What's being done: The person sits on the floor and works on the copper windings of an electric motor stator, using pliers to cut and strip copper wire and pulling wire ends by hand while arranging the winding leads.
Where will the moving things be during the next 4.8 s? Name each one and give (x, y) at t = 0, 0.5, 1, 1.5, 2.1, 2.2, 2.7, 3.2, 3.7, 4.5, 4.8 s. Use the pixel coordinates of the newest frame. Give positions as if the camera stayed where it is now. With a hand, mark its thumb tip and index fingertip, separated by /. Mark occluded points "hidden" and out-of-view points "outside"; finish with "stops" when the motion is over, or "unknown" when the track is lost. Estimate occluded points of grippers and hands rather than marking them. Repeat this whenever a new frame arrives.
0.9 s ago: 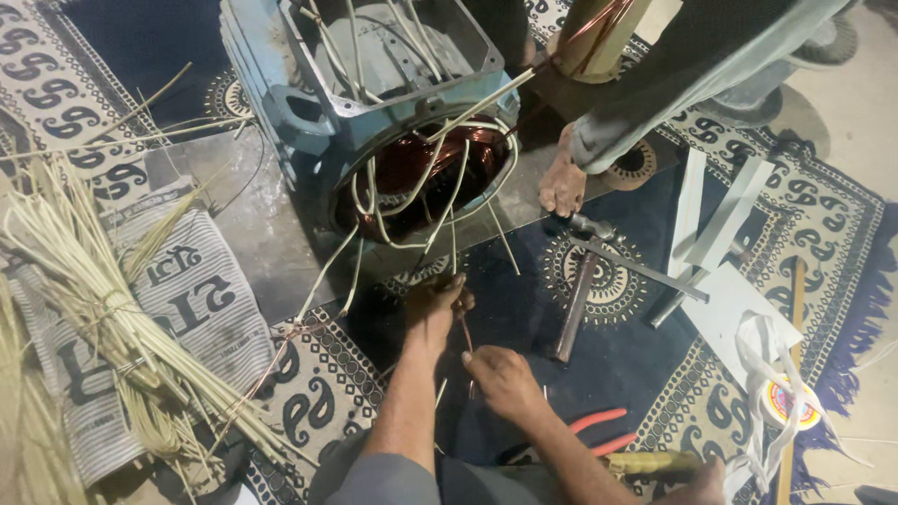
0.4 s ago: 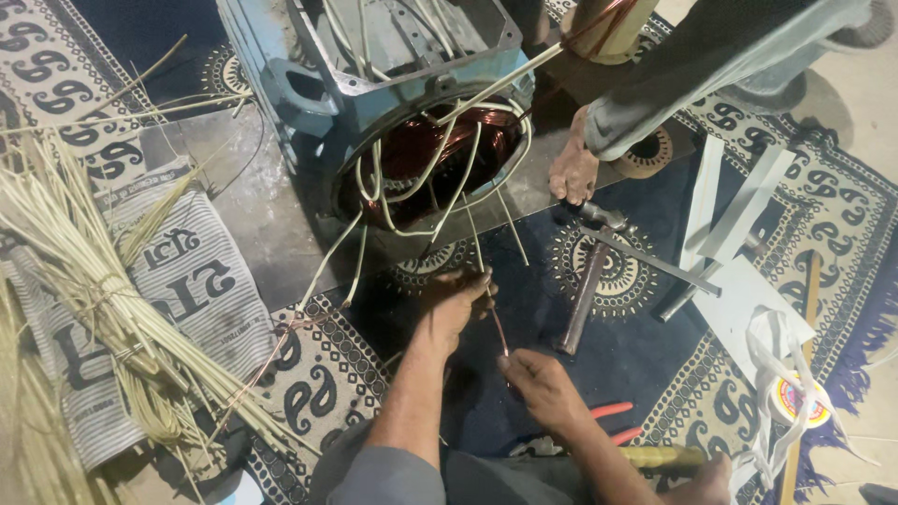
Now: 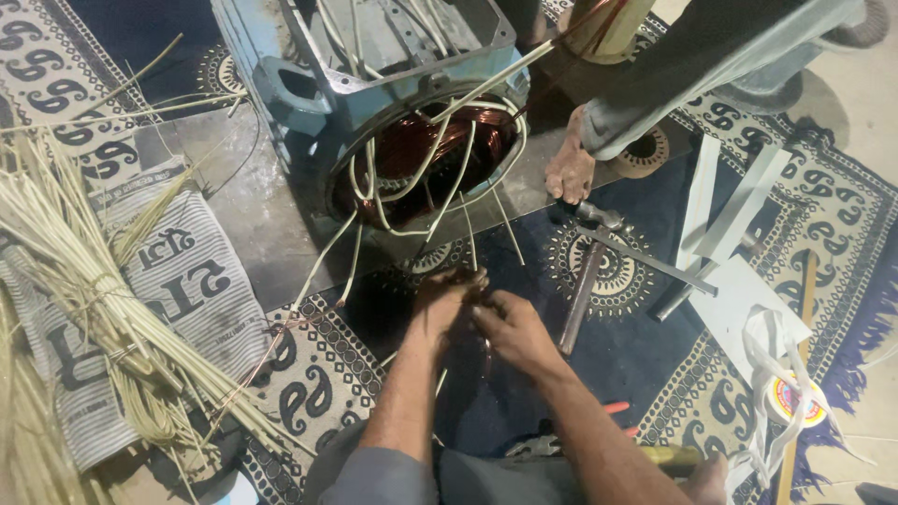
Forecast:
cream-sleeved lead wire with twisted copper end: (474, 264) (471, 265) (491, 273) (475, 265) (468, 269) (468, 272) (467, 268) (478, 279) (485, 280) (481, 287) (480, 288)
left hand: (486, 272)/(486, 277) (476, 270)/(482, 271) (460, 280)/(479, 292) (468, 272)/(476, 288) (471, 300)/(486, 298) (470, 303)/(485, 298) (482, 343)/(493, 335) (468, 312)/(473, 307) (479, 308)/(490, 313) (468, 349)/(481, 352) (467, 305)/(477, 307)
right hand: (480, 311)/(479, 314) (492, 381)/(487, 360) (508, 444)/(506, 431) (514, 427)/(509, 416) (522, 306)/(509, 311) (510, 300)/(499, 305) (465, 285)/(464, 303) (476, 324)/(466, 318) (492, 375)/(490, 369) (463, 305)/(461, 331) (464, 324)/(455, 347)

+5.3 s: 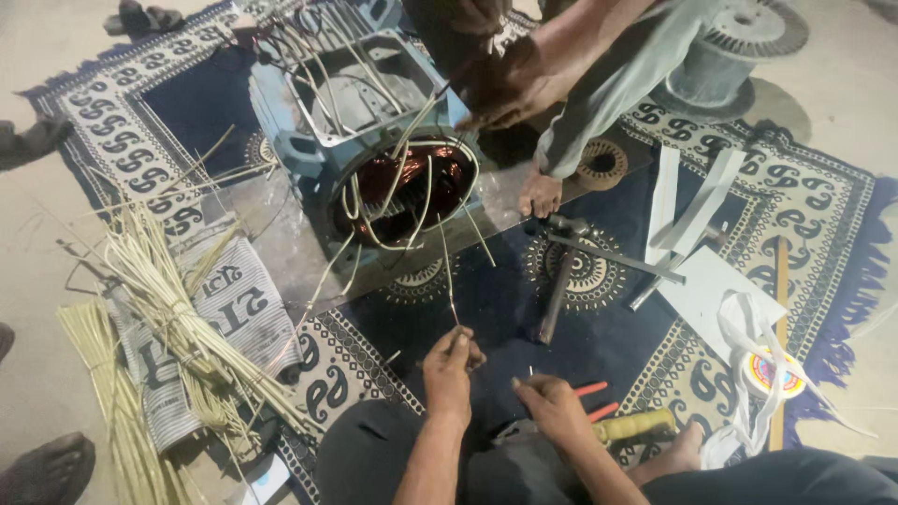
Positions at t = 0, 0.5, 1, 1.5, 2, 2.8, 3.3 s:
cream-sleeved lead wire with twisted copper end: (450, 288) (461, 298) (461, 298) (464, 292) (441, 253) (430, 246) (434, 247)
left hand: (464, 332)/(472, 329) (458, 375)/(464, 370) (449, 297)/(440, 294) (474, 289)/(474, 268) (473, 270)/(472, 280) (483, 280)/(487, 271) (492, 269)/(503, 265)
right hand: (510, 382)/(515, 399) (564, 374)/(561, 376) (572, 414)/(576, 407) (570, 441)/(566, 423) (575, 379)/(577, 373) (488, 263)/(489, 255) (520, 288)/(516, 279)

